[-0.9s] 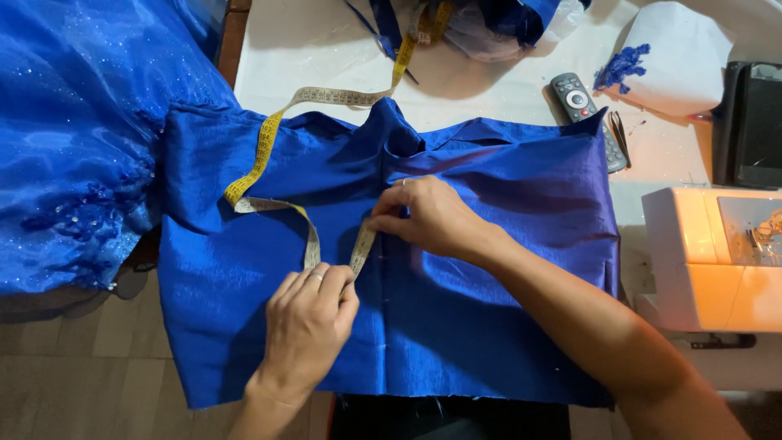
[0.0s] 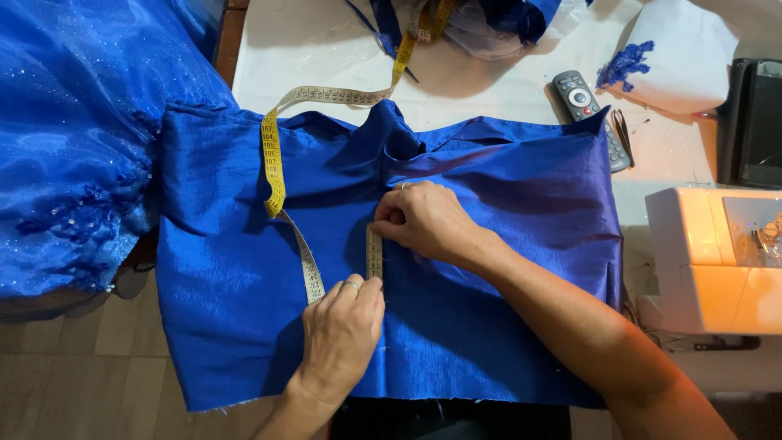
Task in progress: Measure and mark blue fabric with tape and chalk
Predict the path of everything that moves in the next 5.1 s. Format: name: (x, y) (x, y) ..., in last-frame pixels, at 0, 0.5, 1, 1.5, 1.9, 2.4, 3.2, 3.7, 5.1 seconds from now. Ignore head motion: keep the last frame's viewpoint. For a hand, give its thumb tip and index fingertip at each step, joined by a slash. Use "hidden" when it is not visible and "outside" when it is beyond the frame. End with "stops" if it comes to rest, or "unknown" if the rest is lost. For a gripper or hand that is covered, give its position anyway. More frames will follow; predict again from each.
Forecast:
left hand: (377, 283)/(377, 288) (376, 285)/(385, 283) (378, 284)/(389, 282) (399, 291)/(400, 278) (414, 301)/(408, 275) (421, 299)/(409, 278) (422, 302)/(409, 282) (422, 301)/(410, 277) (423, 301)/(413, 271)
right hand: (376, 227)/(383, 226) (377, 227)/(383, 225) (381, 226)/(386, 227) (392, 246)/(400, 229) (405, 226)/(411, 223) (411, 234)/(418, 226) (392, 225)/(390, 222) (391, 232)/(381, 234) (404, 231)/(398, 228)

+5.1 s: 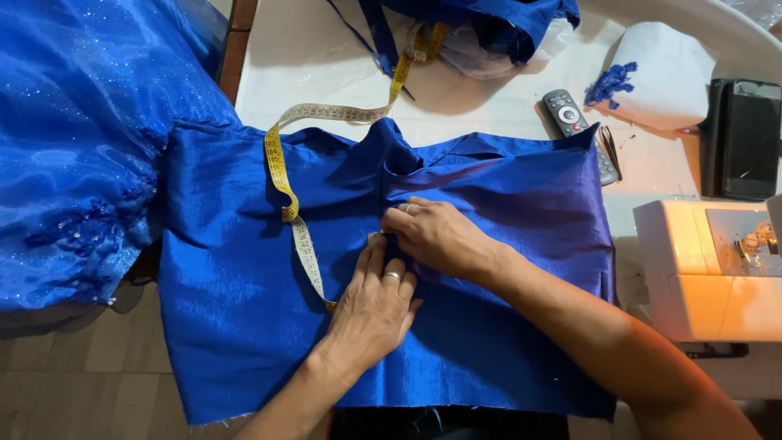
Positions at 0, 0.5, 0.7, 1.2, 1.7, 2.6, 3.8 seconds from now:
yellow and white measuring tape: (290, 210) (288, 214) (290, 214) (304, 214) (304, 214) (304, 214) (322, 205)
small white tailor's chalk: hidden (410, 230) (470, 230) (481, 281) hidden hidden hidden
left hand: (420, 302)/(410, 273) (419, 303)/(409, 276) (420, 299)/(407, 274) (385, 268)/(373, 263) (354, 164)/(366, 142) (309, 132)/(314, 121) (364, 148)/(365, 148)
right hand: (400, 234)/(394, 231) (424, 234)/(408, 220) (480, 239)/(491, 214) (493, 289)/(476, 254) (382, 229)/(387, 209) (382, 229)/(386, 169) (371, 291)/(362, 290)

